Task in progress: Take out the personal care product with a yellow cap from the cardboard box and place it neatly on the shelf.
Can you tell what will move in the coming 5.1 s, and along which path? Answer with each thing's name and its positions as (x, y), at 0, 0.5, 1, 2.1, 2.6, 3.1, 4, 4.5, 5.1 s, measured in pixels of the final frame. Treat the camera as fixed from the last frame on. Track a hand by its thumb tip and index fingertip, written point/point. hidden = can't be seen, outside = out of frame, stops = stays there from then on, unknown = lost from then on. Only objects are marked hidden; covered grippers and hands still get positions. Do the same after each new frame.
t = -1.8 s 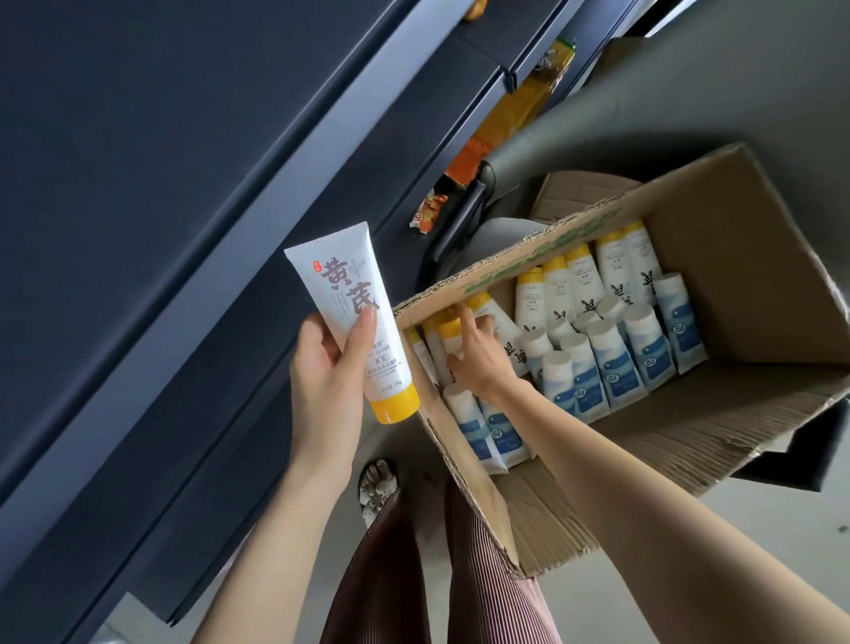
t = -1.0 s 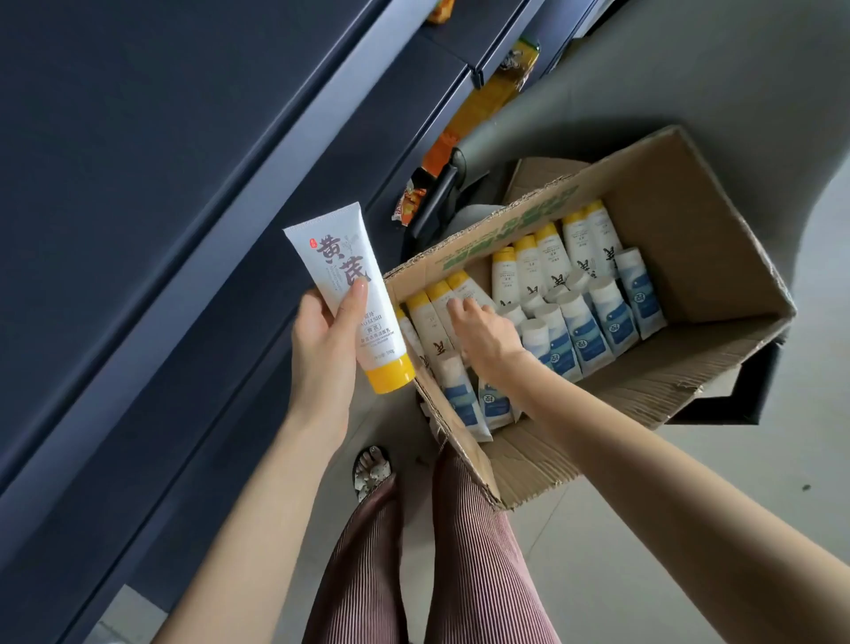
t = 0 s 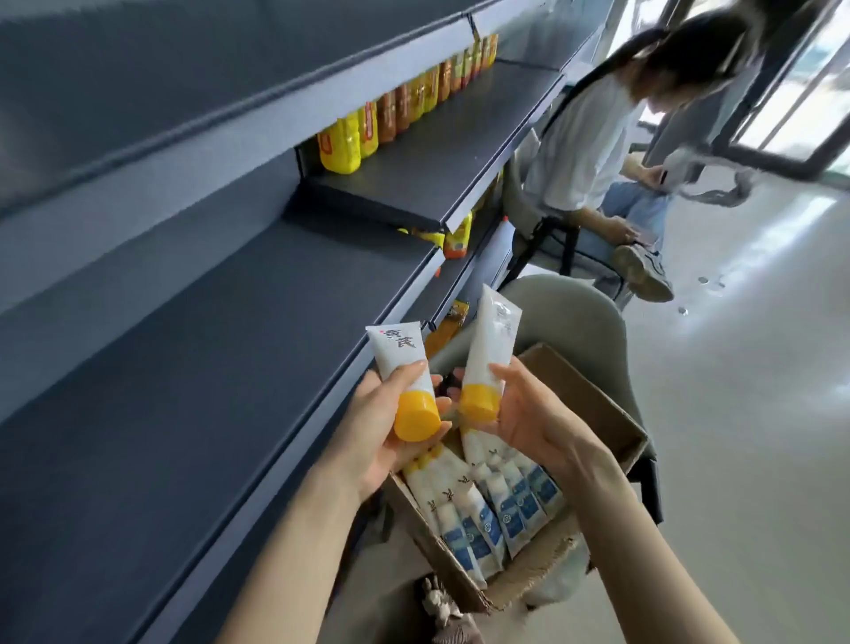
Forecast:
white tube with yellow cap: (405, 378) (304, 287) hidden hidden hidden hidden hidden hidden hidden
white tube with yellow cap: (490, 353) (456, 234) (343, 76) outside outside (23, 9) (0, 7) outside outside
left hand: (424, 364)/(422, 355) (339, 273)/(338, 233) unknown
right hand: (485, 363)/(472, 348) (456, 219)/(391, 244) outside outside outside outside outside outside unknown

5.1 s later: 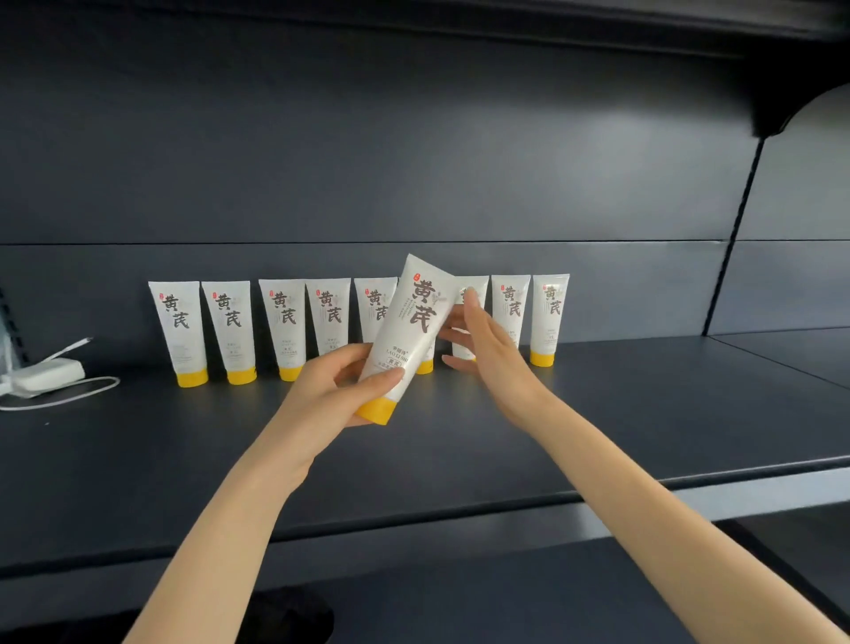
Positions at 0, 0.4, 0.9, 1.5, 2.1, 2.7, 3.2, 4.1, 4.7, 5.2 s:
white tube with yellow cap: (408, 337) (390, 347) (418, 322) (450, 322) (361, 320) (180, 327) (163, 347) (170, 344) hidden hidden
left hand: (397, 367)/(395, 340) (376, 376)/(370, 345) (407, 367)/(396, 329) (446, 365)/(427, 333) (361, 366)/(339, 333) (67, 495)/(64, 436) (20, 491)/(34, 440) (102, 429)/(101, 394) (331, 417)/(325, 359) (742, 553)/(679, 437)
right hand: (464, 292)/(429, 308) (400, 329)/(399, 322) (409, 321)/(423, 295) (436, 320)/(456, 299) (353, 322)/(361, 298) (162, 318)/(188, 302) (145, 344)/(173, 329) (162, 377)/(193, 359) (512, 455)/(557, 395) outside

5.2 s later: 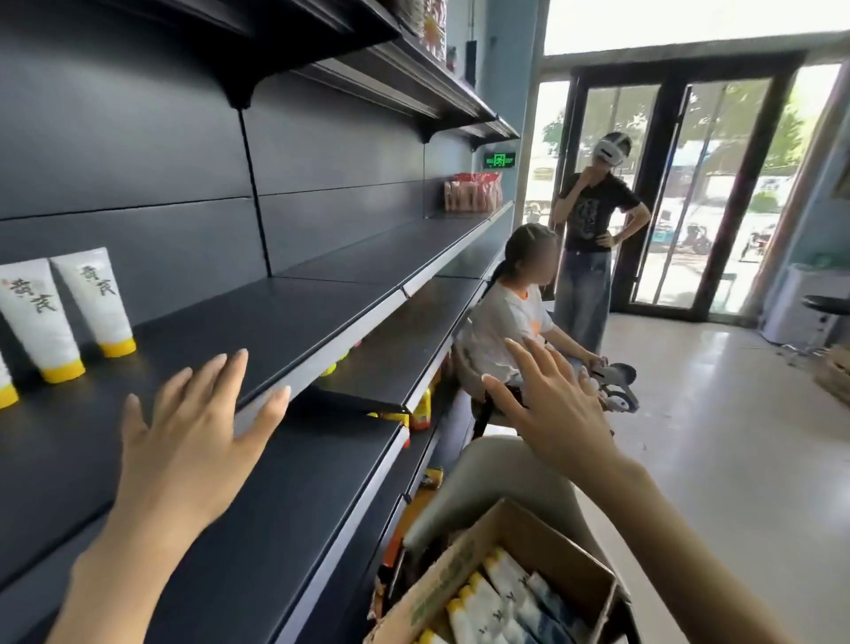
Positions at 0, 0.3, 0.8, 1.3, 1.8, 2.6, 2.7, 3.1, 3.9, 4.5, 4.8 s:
white tube with yellow cap: hidden outside outside outside outside outside outside outside (467, 606) (407, 620) (399, 619)
left hand: (287, 387)/(241, 344) (399, 396)/(364, 361) (424, 449)/(397, 429) (420, 482)/(397, 469) (415, 549)/(391, 532) (400, 627)/(377, 601) (399, 625)/(376, 599) (404, 620)/(383, 595) (435, 626)/(429, 615) (411, 611)/(403, 616) (399, 610)/(392, 615)
right hand: (487, 376)/(505, 333) (536, 410)/(550, 372) (516, 459)/(527, 435) (502, 490)/(511, 471) (512, 534)/(523, 519) outside/(439, 632) outside/(437, 630) outside/(434, 640) (479, 577)/(484, 583) (430, 639)/outside (424, 637)/outside

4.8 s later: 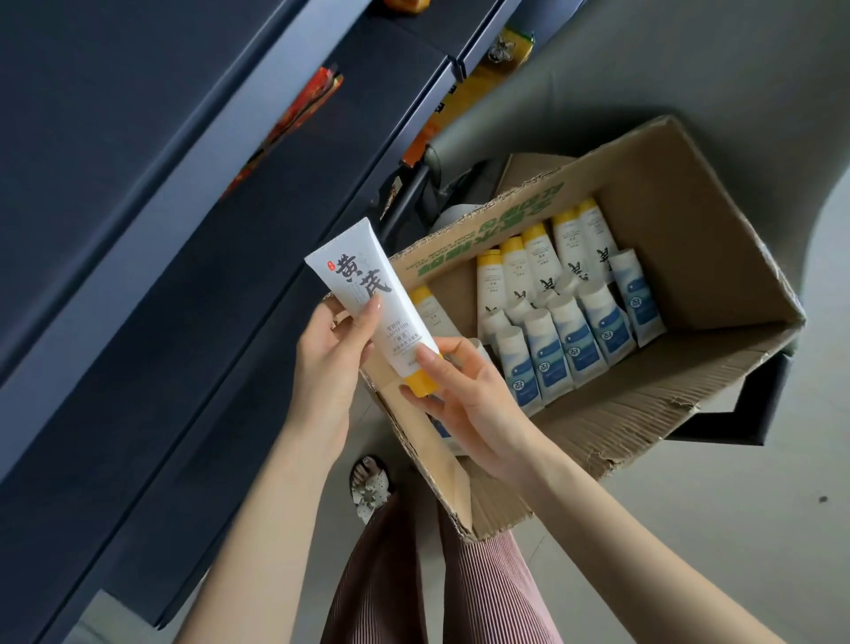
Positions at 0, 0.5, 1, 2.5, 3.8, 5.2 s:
white tube with yellow cap: (380, 305) (332, 290) (328, 290) (273, 366) hidden hidden
white tube with yellow cap: (436, 316) (436, 316) (431, 319) (532, 344) hidden hidden
left hand: (377, 299)/(373, 286) (330, 278)/(331, 264) (336, 285)/(332, 267) (305, 349)/(304, 290) unknown
right hand: (420, 354)/(413, 351) (447, 300)/(446, 299) (420, 322)/(440, 292) (582, 331)/(593, 349) unknown

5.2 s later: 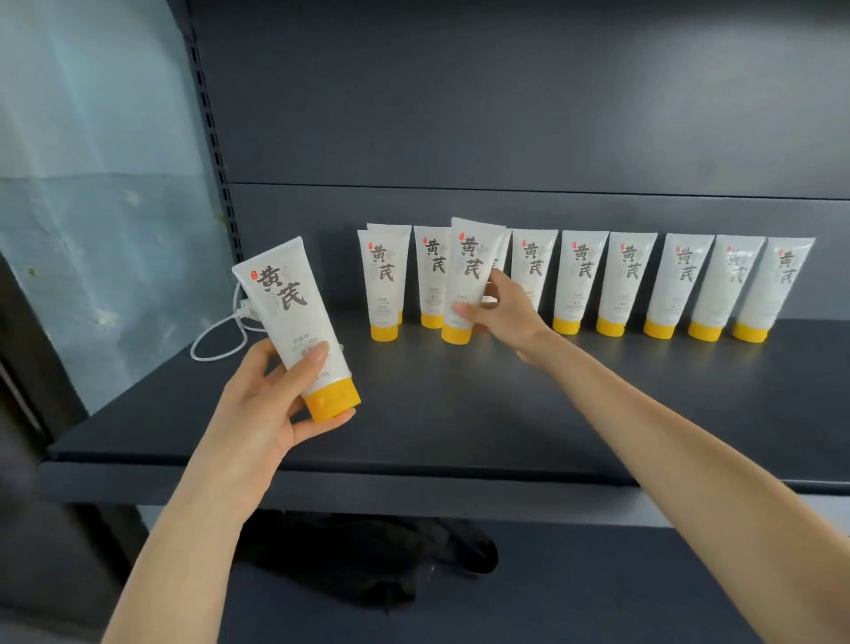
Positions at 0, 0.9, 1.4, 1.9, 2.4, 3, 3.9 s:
white tube with yellow cap: (297, 328) (317, 317) (404, 307) (477, 303) (505, 279) (481, 285) (489, 287)
white tube with yellow cap: (469, 280) (436, 282) (443, 279) stops
left hand: (320, 355)/(319, 328) (338, 359)/(332, 318) (414, 342)/(404, 311) (477, 338)/(478, 306) (429, 368)/(390, 320) (406, 368)/(372, 319) (403, 358)/(374, 313)
right hand: (454, 306)/(463, 279) (427, 308)/(436, 285) (485, 248)/(460, 272) (469, 287)/(466, 268) (498, 269)/(499, 252) (463, 292)/(469, 274) (496, 292)/(509, 290)

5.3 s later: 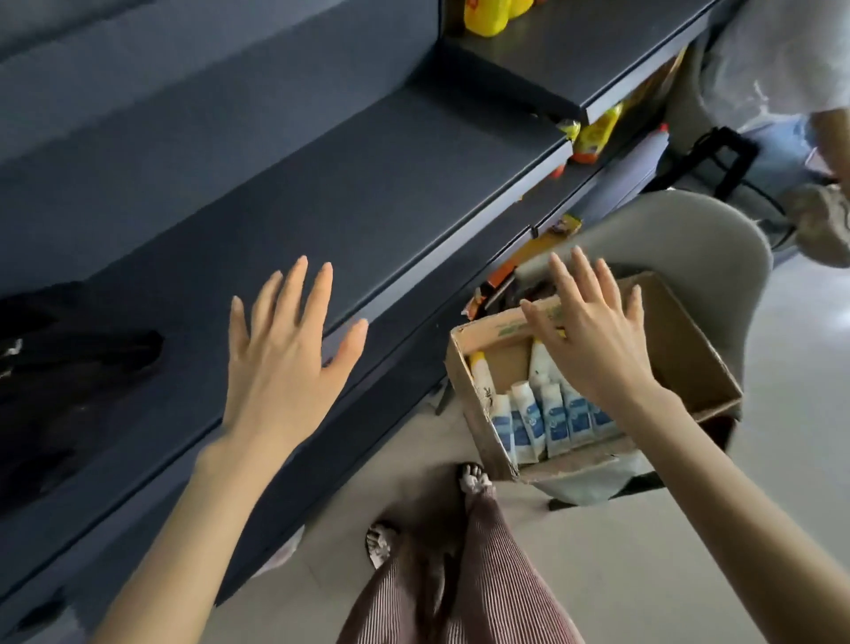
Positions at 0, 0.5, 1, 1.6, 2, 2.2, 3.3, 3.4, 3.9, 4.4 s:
white tube with yellow cap: (483, 382) (483, 382) (483, 382) (481, 371) (471, 381) (481, 391) (498, 352) (498, 346) (464, 326) (441, 331)
white tube with yellow cap: hidden (494, 350) (494, 350) (494, 350) (494, 350) (494, 350) (494, 350) (494, 350) (494, 350) (473, 372)
left hand: (361, 324)/(323, 269) (483, 325)/(456, 289) (499, 337)/(478, 308) (495, 344)/(477, 318) (483, 334)/(467, 308) (476, 332)/(460, 306) (487, 351)/(474, 342) (489, 350)/(482, 344) (463, 336)/(467, 335) (444, 344)/(444, 328)
right hand: (527, 304)/(554, 250) (621, 342)/(644, 316) (547, 364)/(565, 342) (474, 372)/(492, 361) (473, 402)/(478, 383) (480, 404)/(485, 388) (515, 360)/(521, 358) (519, 347)/(518, 344) (497, 331)/(489, 342) (464, 380)/(472, 377)

